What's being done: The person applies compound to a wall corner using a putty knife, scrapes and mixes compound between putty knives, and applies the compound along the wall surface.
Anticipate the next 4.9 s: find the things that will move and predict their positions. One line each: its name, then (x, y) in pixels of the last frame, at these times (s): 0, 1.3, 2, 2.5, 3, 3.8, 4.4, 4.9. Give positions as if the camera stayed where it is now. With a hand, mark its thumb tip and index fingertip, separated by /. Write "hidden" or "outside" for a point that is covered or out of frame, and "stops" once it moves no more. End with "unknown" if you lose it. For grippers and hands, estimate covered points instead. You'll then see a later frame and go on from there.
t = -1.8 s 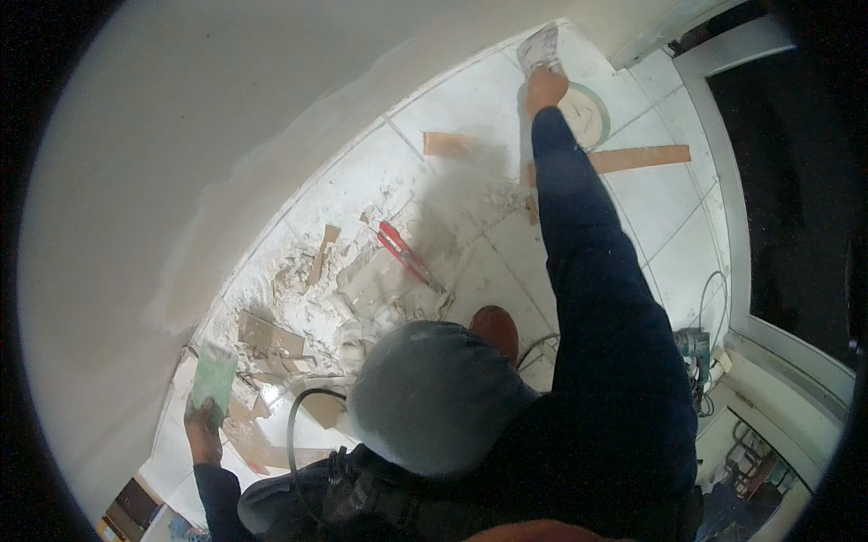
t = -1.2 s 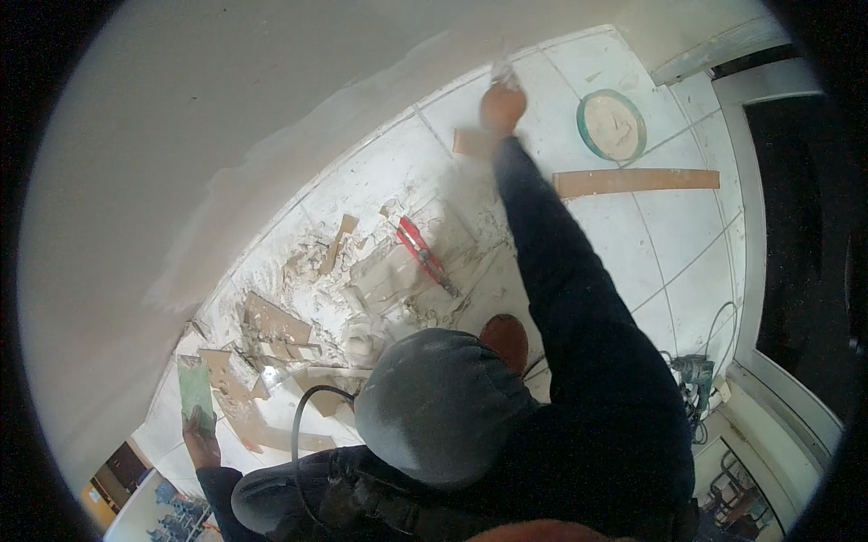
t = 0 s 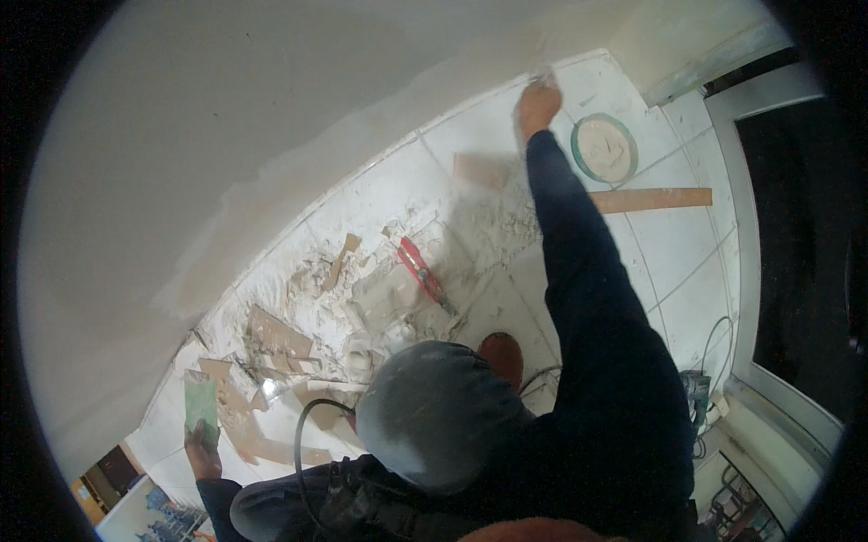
plaster-covered putty knife: (545, 76) (589, 47) (401, 149) (538, 149) (375, 217) (457, 123) (494, 97) (490, 101)
green plastic scraper: (201, 405) (201, 399) (208, 384) (216, 377) (223, 308) (221, 377) (215, 374) (209, 376)
left hand: (198, 427)/(195, 417) (195, 422)/(192, 413) (201, 403)/(200, 389) (206, 396)/(207, 379) (206, 357)/(201, 338) (213, 396)/(213, 377) (207, 397)/(205, 378) (201, 397)/(198, 379)
right hand: (530, 80)/(532, 72) (579, 53)/(579, 50) (400, 160)/(404, 141) (527, 178)/(522, 170) (388, 228)/(379, 229) (449, 144)/(451, 150) (487, 112)/(486, 117) (479, 105)/(485, 96)

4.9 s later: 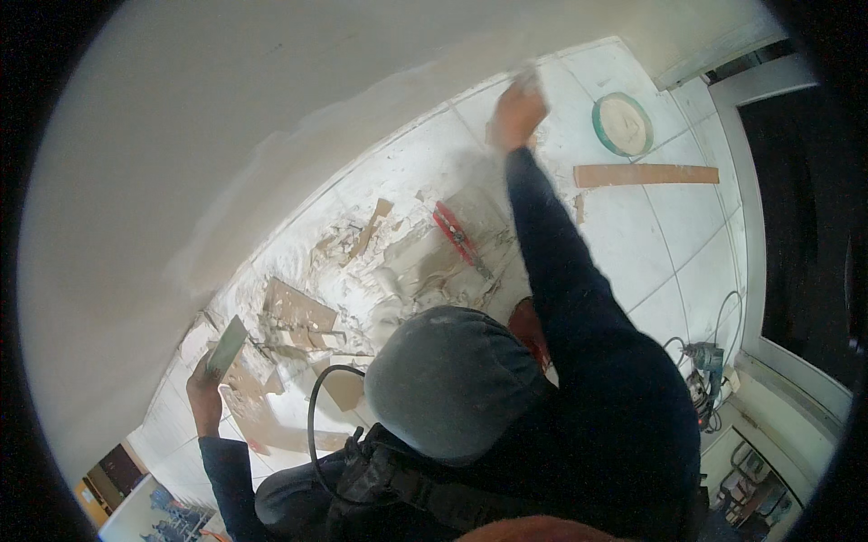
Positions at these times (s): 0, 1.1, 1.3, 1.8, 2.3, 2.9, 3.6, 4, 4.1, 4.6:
plaster-covered putty knife: (528, 77) (418, 128) (420, 84) (459, 84) (529, 76) (487, 96) (440, 114) (532, 83) (546, 68) (384, 167)
right hand: (518, 79)/(522, 72) (414, 141)/(419, 127) (395, 105)/(418, 106) (444, 94)/(453, 98) (508, 91)/(513, 88) (469, 104)/(469, 110) (424, 126)/(441, 111) (513, 98)/(511, 106) (539, 76)/(535, 84) (386, 179)/(385, 176)

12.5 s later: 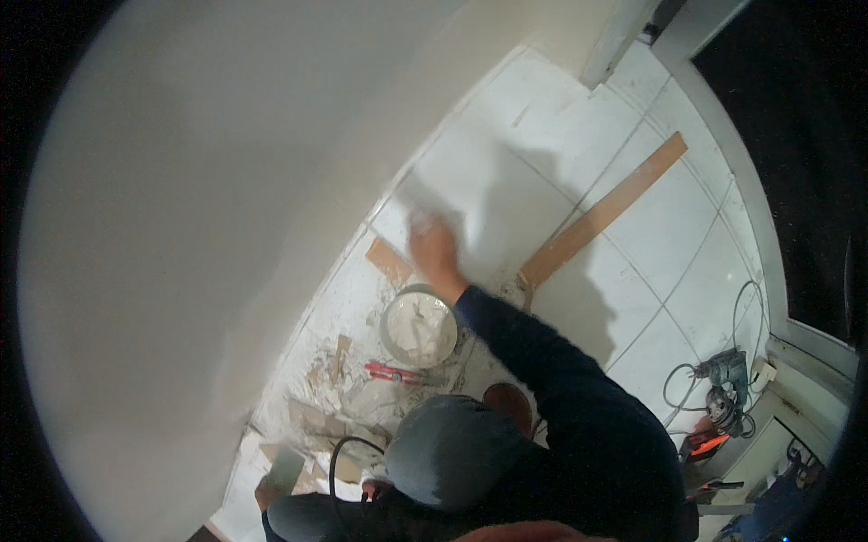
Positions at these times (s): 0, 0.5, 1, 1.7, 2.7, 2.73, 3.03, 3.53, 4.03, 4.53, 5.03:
plaster-covered putty knife: (418, 213) (532, 14) (362, 322) (401, 318) (517, 280) (506, 279) (510, 329) (480, 317) (486, 322) (483, 349) (456, 312)
green plastic scraper: hidden hidden hidden (283, 418) (338, 392) (344, 382) (375, 357) (425, 316) (434, 318) (354, 354) (369, 351)
right hand: (413, 214)/(416, 206) (516, 26)/(523, 31) (382, 328)/(376, 315) (425, 348)/(420, 336) (531, 293)/(527, 287) (523, 293)/(520, 287) (523, 345)/(519, 341) (485, 343)/(487, 337) (491, 343)/(490, 339) (502, 362)/(496, 360) (453, 313)/(473, 298)

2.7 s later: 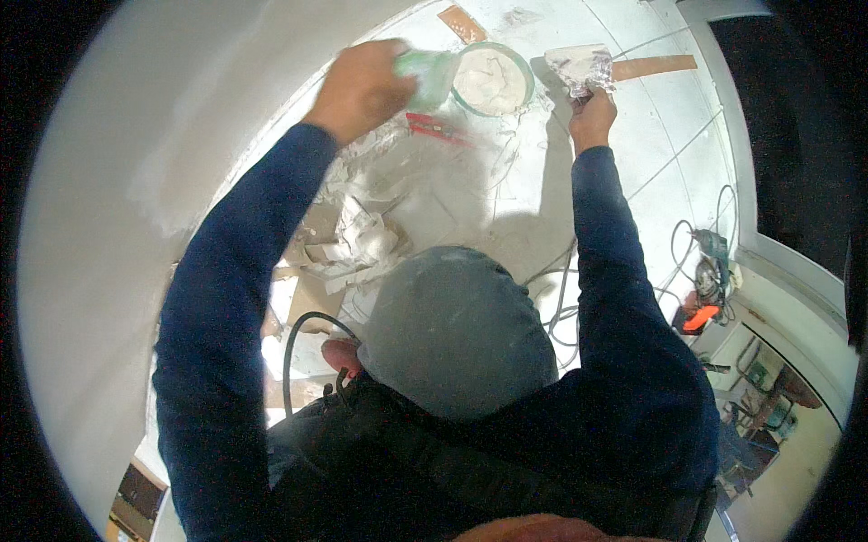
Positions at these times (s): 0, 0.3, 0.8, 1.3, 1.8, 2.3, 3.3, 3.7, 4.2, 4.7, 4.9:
plaster-covered putty knife: (580, 69) (581, 108) (543, 100) (550, 104) (562, 113) (541, 73) (531, 110) (547, 92) stops
green plastic scraper: (427, 79) (461, 75) (500, 73) (508, 79) (414, 85) (430, 89) (459, 97) (482, 69) (487, 103) stops
left hand: (408, 77)/(399, 61) (493, 58)/(502, 48) (495, 78)/(486, 69) (496, 86)/(483, 81) (410, 81)/(408, 84) (464, 85)/(452, 89) (443, 100)/(451, 93) (475, 71)/(465, 71) (462, 89)/(474, 84) (469, 113)/(481, 98) (472, 101)/(470, 95)
right hand: (594, 84)/(590, 80) (591, 127)/(587, 122) (541, 129)/(544, 123) (550, 128)/(548, 125) (580, 128)/(570, 129) (545, 67)/(556, 68) (546, 112)/(546, 108) (562, 97)/(567, 89) (566, 106)/(557, 102) (566, 110)/(552, 103) (561, 108)/(546, 101)

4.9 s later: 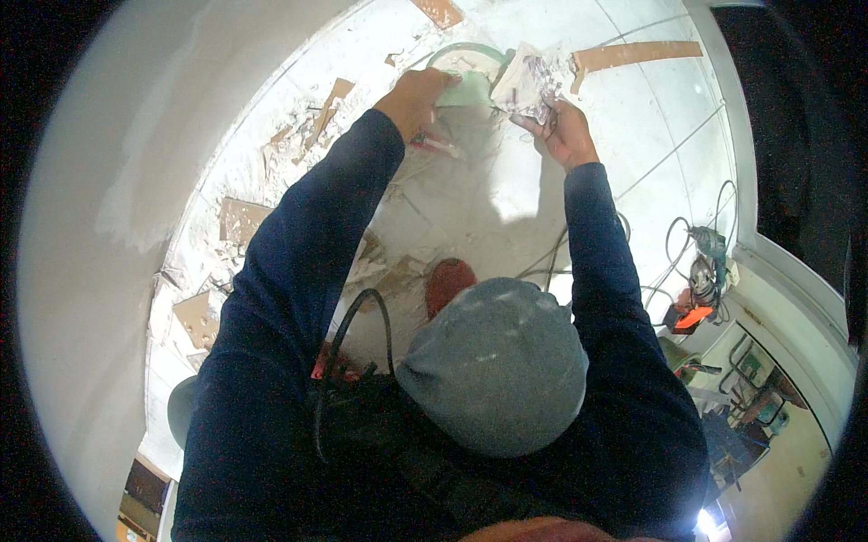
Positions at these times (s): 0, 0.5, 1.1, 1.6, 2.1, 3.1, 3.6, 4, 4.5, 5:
plaster-covered putty knife: (529, 84) (552, 90) (544, 80) (549, 88) (547, 95) (526, 105) (534, 98) (510, 119) (515, 83) outside
green plastic scraper: (464, 92) (452, 90) (439, 89) (464, 71) (475, 92) (433, 87) (464, 63) (458, 100) (304, 163) (136, 382)
left hand: (450, 90)/(448, 84) (433, 82)/(438, 90) (414, 80)/(426, 82) (457, 72)/(453, 72) (461, 83)/(461, 95) (419, 82)/(426, 82) (434, 69)/(443, 53) (421, 106)/(449, 87) (266, 184)/(288, 156) (137, 405)/(128, 389)
right hand: (549, 98)/(533, 90) (574, 103)/(568, 102) (560, 87)/(570, 92) (573, 100)/(566, 99) (564, 109)/(557, 108) (551, 112)/(546, 116) (541, 108)/(534, 102) (525, 125)/(519, 117) (526, 111)/(523, 99) (295, 12)/(329, 0)

